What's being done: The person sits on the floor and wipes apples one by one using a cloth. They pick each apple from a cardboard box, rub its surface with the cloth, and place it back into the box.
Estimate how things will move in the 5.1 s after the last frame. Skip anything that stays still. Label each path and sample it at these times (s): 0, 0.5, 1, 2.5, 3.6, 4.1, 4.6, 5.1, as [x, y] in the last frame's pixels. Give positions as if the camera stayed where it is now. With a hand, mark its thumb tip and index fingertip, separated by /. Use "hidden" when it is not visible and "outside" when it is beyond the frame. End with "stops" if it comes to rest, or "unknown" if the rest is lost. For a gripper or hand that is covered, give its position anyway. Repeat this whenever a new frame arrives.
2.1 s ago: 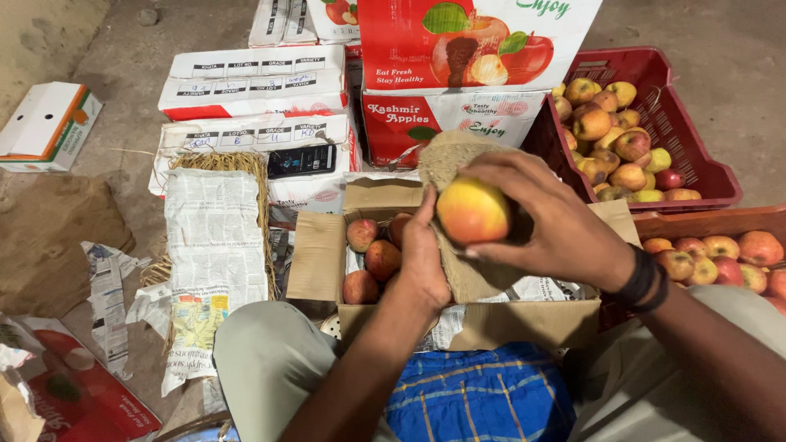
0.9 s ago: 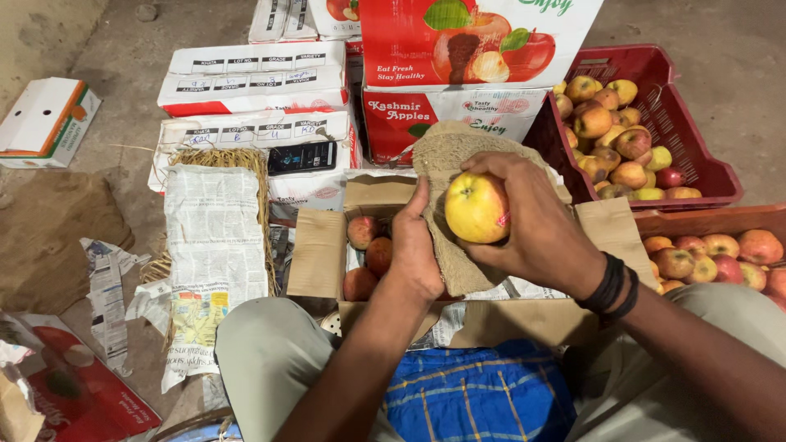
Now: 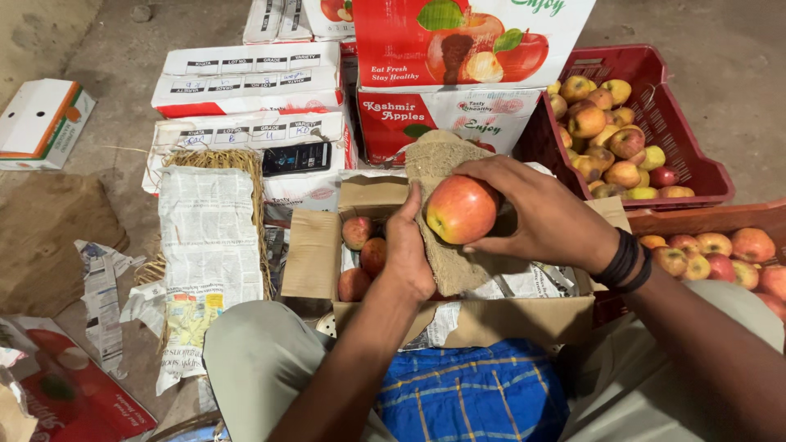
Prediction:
tan burlap cloth: [461, 211] [458, 210] [472, 221] [446, 184] [418, 174] [418, 193] [426, 190] [443, 206]
small reddish apple: hidden hidden hidden [662, 149] [401, 290] [401, 290] hidden hidden
yellow apple with orange-red blush: hidden hidden hidden [442, 285] [428, 285] [502, 158] [458, 177] [464, 192]
left hand: [413, 184]/[459, 188] [411, 182]/[457, 185] [424, 186]/[472, 194] [383, 163]/[431, 160] [355, 162]/[394, 149] [367, 177]/[406, 169] [388, 178]/[425, 167] [397, 184]/[437, 175]
right hand: [470, 248]/[458, 169] [460, 257]/[451, 174] [478, 260]/[462, 182] [649, 179]/[680, 126] [423, 295]/[425, 284] [514, 150]/[491, 133] [434, 226]/[449, 165] [467, 173]/[468, 145]

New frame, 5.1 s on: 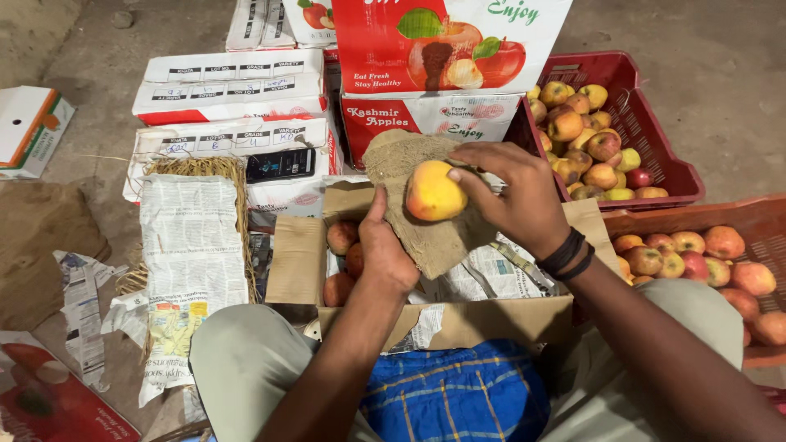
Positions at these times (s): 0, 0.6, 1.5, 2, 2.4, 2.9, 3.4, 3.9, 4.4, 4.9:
tan burlap cloth: [427, 206] [426, 204] [429, 211] [440, 195] [446, 220] [430, 201] [437, 197] [451, 207] [442, 216] [446, 222]
yellow apple with orange-red blush: [435, 192] [427, 197] [434, 178] [443, 223] [455, 178] [448, 201] [446, 213] [452, 220] [453, 187] [453, 188]
left hand: [381, 186]/[421, 177] [380, 185]/[420, 175] [389, 183]/[429, 175] [409, 186]/[444, 189] [410, 186]/[454, 186] [394, 181]/[438, 173] [399, 184]/[441, 176] [412, 193]/[455, 191] [403, 184]/[445, 181] [408, 192]/[447, 195]
right hand: [448, 174]/[448, 146] [444, 186]/[445, 172] [436, 210]/[443, 141] [438, 256]/[426, 193] [436, 193]/[457, 131] [448, 235]/[443, 166] [446, 248]/[435, 183] [455, 251]/[441, 192] [451, 214]/[451, 156] [458, 219]/[452, 150]

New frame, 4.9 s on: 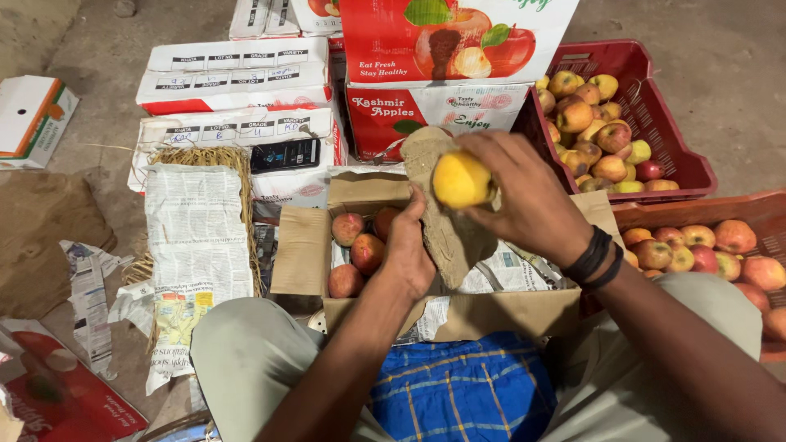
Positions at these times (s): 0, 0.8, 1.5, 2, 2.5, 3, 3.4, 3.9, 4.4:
tan burlap cloth: [452, 215] [456, 217] [451, 192] [454, 207] [459, 216] [463, 220] [449, 191] [452, 212] [452, 210]
yellow apple with orange-red blush: [462, 179] [465, 184] [461, 213] [459, 194] [468, 170] [475, 177] [453, 210] [461, 164] [467, 159]
left hand: [413, 184]/[453, 187] [415, 185]/[462, 186] [405, 184]/[450, 187] [405, 182]/[449, 184] [411, 180]/[460, 180] [418, 183]/[465, 186] [399, 172]/[444, 173] [409, 178]/[455, 178] [411, 173]/[460, 174]
right hand: [465, 212]/[459, 140] [453, 220]/[460, 136] [457, 252]/[437, 180] [463, 229]/[447, 154] [464, 216]/[458, 131] [457, 213]/[460, 136] [451, 254]/[432, 182] [452, 210]/[449, 111] [450, 198]/[453, 116]

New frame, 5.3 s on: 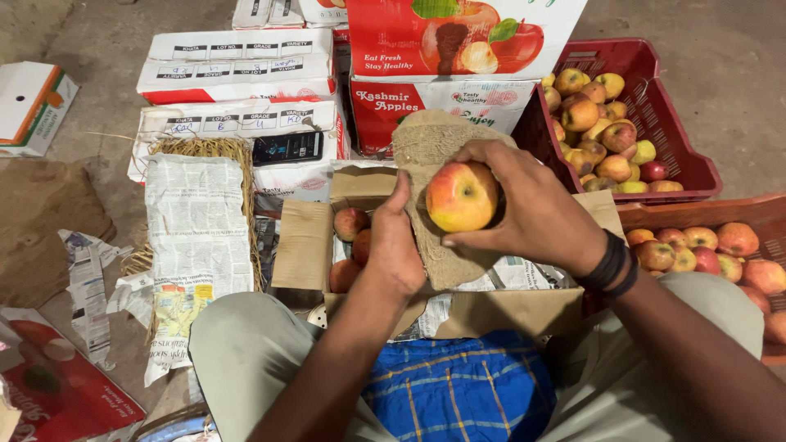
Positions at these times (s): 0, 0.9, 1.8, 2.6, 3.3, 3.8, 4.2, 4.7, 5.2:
tan burlap cloth: [452, 196] [439, 197] [455, 208] [459, 222] [448, 201] [413, 177] [369, 158] [340, 143] [349, 144]
yellow apple with orange-red blush: [462, 198] [451, 205] [457, 206] [455, 187] [457, 210] [551, 205] [601, 236] [646, 265] [646, 265]
left hand: [403, 172]/[451, 170] [398, 178]/[442, 177] [410, 184]/[452, 185] [413, 191]/[457, 188] [405, 184]/[446, 179] [354, 170]/[392, 159] [306, 156]/[345, 136] [265, 129]/[316, 111] [292, 127]/[337, 116]
right hand: [448, 244]/[461, 153] [444, 244]/[433, 173] [452, 237]/[447, 173] [441, 225]/[443, 145] [465, 240]/[443, 190] [560, 246]/[537, 191] [657, 223]/[691, 213] [422, 255]/[394, 224] [431, 260]/[427, 253]

